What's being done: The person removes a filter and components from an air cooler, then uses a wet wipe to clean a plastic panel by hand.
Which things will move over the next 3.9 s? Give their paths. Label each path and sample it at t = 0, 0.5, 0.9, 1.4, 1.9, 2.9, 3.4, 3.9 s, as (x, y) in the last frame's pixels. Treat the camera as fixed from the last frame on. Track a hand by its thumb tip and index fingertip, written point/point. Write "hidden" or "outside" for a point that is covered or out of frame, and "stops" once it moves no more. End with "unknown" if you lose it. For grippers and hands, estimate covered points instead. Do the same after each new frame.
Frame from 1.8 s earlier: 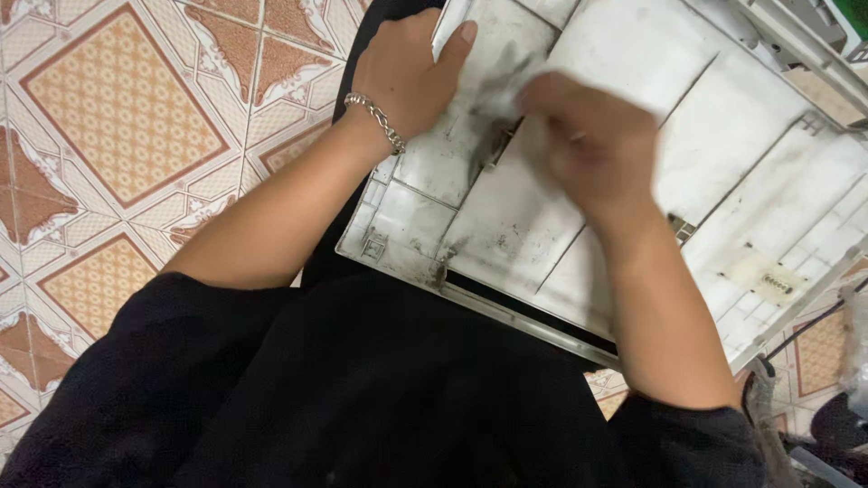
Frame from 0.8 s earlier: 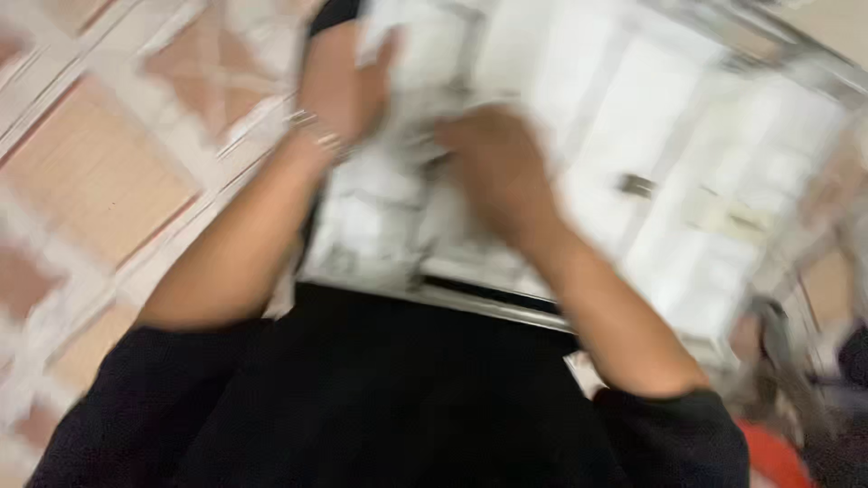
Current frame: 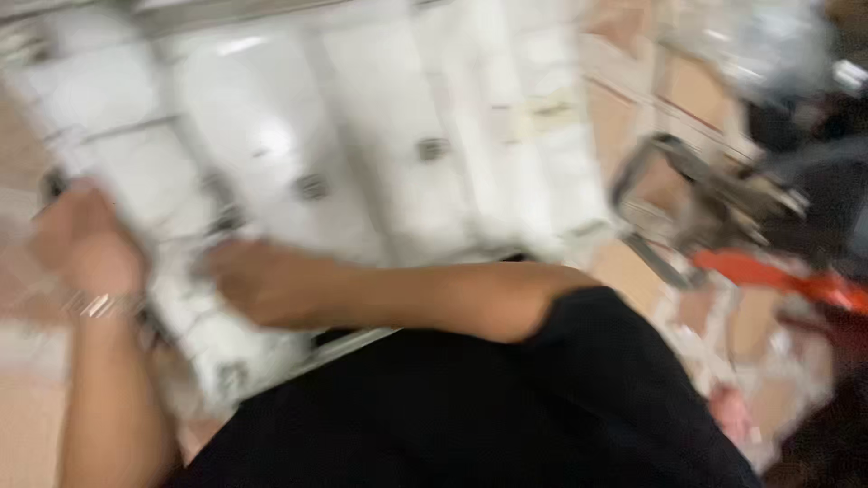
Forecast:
white plastic air cooler panel: (339, 176) (569, 193) (576, 197) (578, 206) (562, 205) (547, 196) (545, 200) (531, 206)
dirty gray wet wipe: (210, 258) (384, 111) (392, 165) (389, 151) (385, 153) (382, 110) (358, 159) (361, 142)
left hand: (106, 188)/(109, 206) (359, 36)/(356, 84) (388, 30)/(375, 71) (388, 40)/(380, 85) (367, 24)/(375, 92) (365, 36)/(373, 95) (400, 39)/(380, 86) (392, 40)/(397, 67)
right hand: (223, 295)/(220, 288) (409, 138)/(389, 121) (402, 197)/(386, 169) (418, 180)/(397, 140) (434, 176)/(389, 152) (429, 110)/(385, 106) (377, 177)/(357, 176) (391, 146)/(362, 143)

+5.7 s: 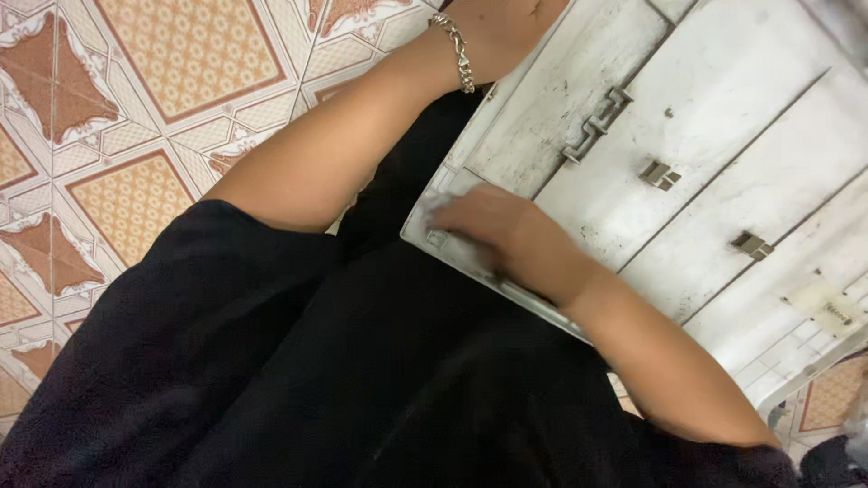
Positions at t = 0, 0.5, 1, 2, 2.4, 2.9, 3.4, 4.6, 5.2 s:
white plastic air cooler panel: (685, 197) (691, 188) (697, 179) (709, 196) (720, 195) (723, 192) (737, 191) (729, 211) (727, 221)
dirty gray wet wipe: (448, 230) (511, 135) (600, 40) (612, 15) (659, 16) (635, 16) outside (833, 89) (651, 255)
right hand: (461, 225)/(429, 220) (549, 150)/(524, 121) (602, 65)/(600, 36) (609, 56)/outside (648, 80)/(687, 2) (631, 72)/(680, 8) (768, 77)/(825, 10) (795, 152)/(818, 87) (650, 317)/(639, 258)

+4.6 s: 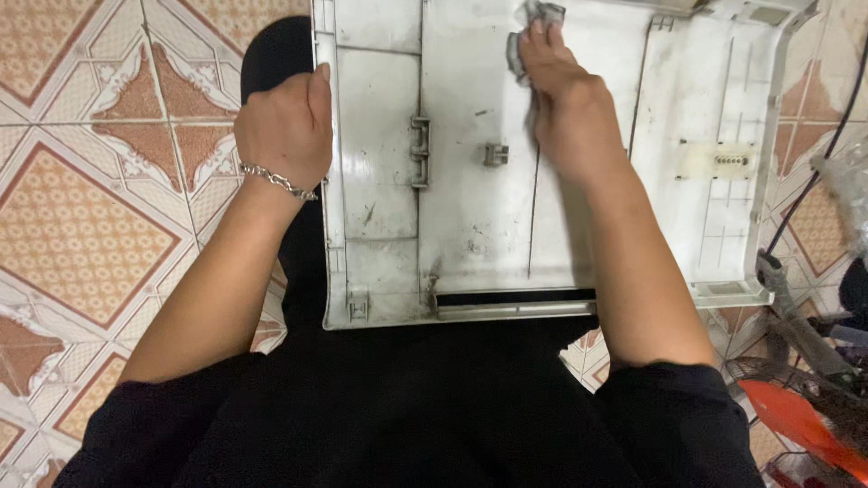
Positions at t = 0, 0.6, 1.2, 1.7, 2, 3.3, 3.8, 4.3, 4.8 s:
white plastic air cooler panel: (542, 156) (539, 167) (539, 181) (540, 180) (544, 179) (509, 206) (513, 197) (518, 188) (522, 180)
dirty gray wet wipe: (532, 34) (505, 225) (514, 125) (451, 206) (435, 273) (656, 280) (466, 294) (602, 274) (689, 208)
left hand: (322, 74)/(312, 119) (315, 99)/(319, 122) (314, 101)/(326, 97) (314, 105)/(322, 119) (317, 110)/(322, 134) (272, 124)/(277, 150) unknown
right hand: (548, 89)/(520, 40) (541, 275)/(493, 236) (537, 187)/(498, 142) (505, 237)/(443, 220) (500, 292)/(442, 297) (680, 296)/(666, 290) (475, 340)/(456, 319) (617, 331)/(589, 308) (692, 258)/(709, 218)

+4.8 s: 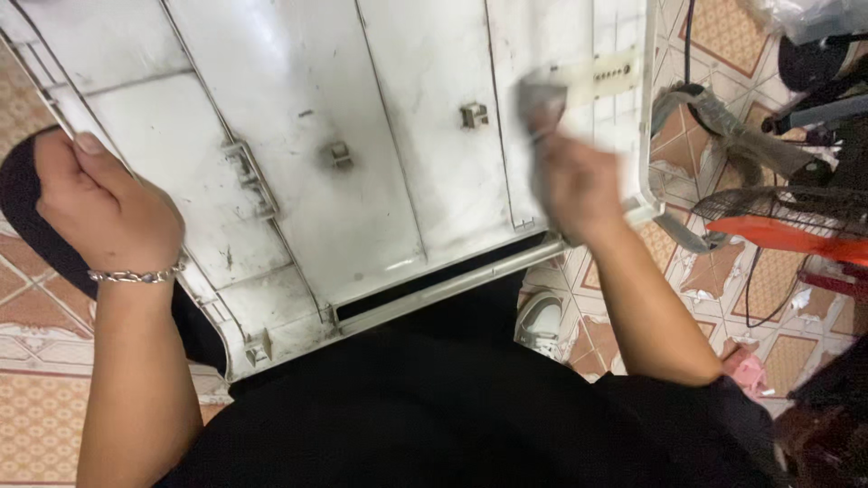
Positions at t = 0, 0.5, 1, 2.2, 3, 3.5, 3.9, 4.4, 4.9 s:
white plastic air cooler panel: (380, 142) (365, 143) (367, 151) (364, 148) hidden hidden (280, 134) stops
dirty gray wet wipe: (541, 103) outside outside (516, 117) (747, 22) (659, 16) outside (826, 202) (749, 264)
clear plastic bag of used wipes: (814, 16) (814, 16) (814, 16) (814, 16) (814, 16) (814, 16) outside outside (728, 51)
left hand: (74, 142)/(94, 175) (90, 150)/(102, 181) (94, 150)/(106, 178) (72, 143)/(88, 169) unknown
right hand: (569, 154)/(561, 106) (492, 10)/outside (517, 20)/outside (531, 182)/(491, 142) (759, 50)/outside outside outside outside (821, 209)/(785, 177)

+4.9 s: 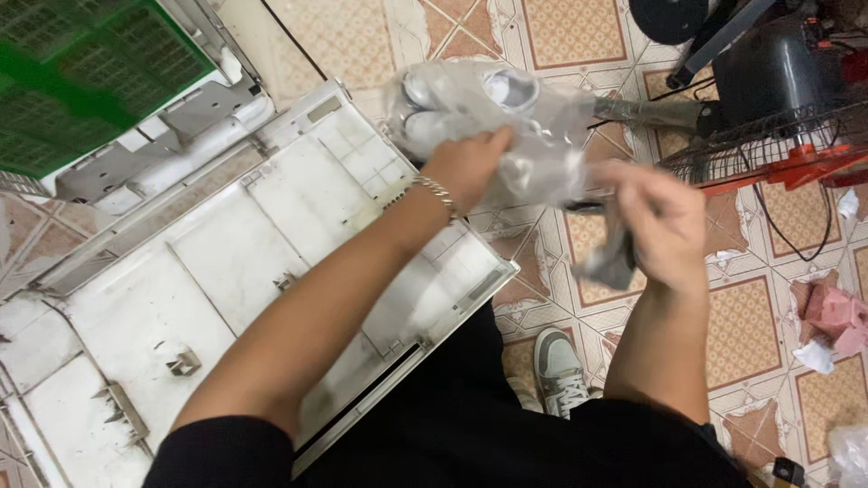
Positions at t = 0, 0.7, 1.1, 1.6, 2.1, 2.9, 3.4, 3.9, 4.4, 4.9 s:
dirty gray wet wipe: (610, 258) (563, 175) (542, 193) (529, 199) (525, 198) (555, 202) (628, 192) (507, 209) (566, 188) (471, 208)
clear plastic bag of used wipes: (481, 122) (494, 111) (498, 99) (472, 101) (468, 106) (479, 115) (480, 112) (491, 121) (456, 114) (411, 193)
left hand: (492, 164)/(511, 148) (393, 88)/(414, 65) (491, 155)/(530, 110) (509, 177)/(521, 142) (510, 178)/(503, 158) (506, 205)/(494, 198) (473, 185)/(469, 170) (414, 140)/(443, 119) (298, 117)/(295, 107) (377, 364)/(348, 180)
right hand: (624, 192)/(597, 175) (586, 135)/(581, 137) (544, 160)/(579, 122) (516, 179)/(533, 151) (518, 177)/(530, 166) (581, 158)/(566, 154) (663, 127)/(680, 112) (510, 179)/(548, 146) (620, 141)/(609, 128) (488, 222)/(512, 206)

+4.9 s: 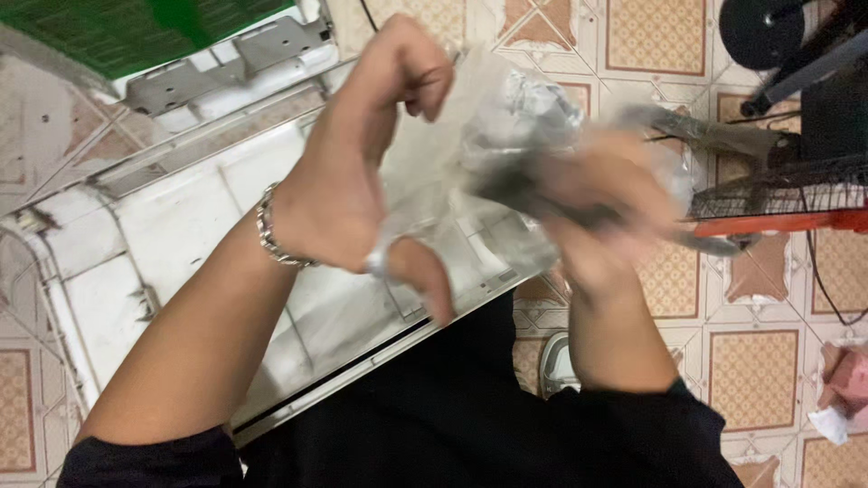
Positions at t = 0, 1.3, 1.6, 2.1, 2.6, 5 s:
white plastic air cooler panel: (271, 251) (271, 251) (271, 251) (260, 283) (278, 267) hidden
clear plastic bag of used wipes: (509, 136) (560, 97) (535, 111) (342, 237) (342, 237) hidden
left hand: (429, 306)/(432, 122) (513, 173)/(519, 59) (222, 181)/(242, 149) (55, 424)/(24, 369) (157, 416)/(148, 377) outside
right hand: (543, 205)/(571, 193) (652, 3)/outside (619, 115)/(620, 119) (450, 222)/(426, 198) (365, 359)/(304, 340) unknown

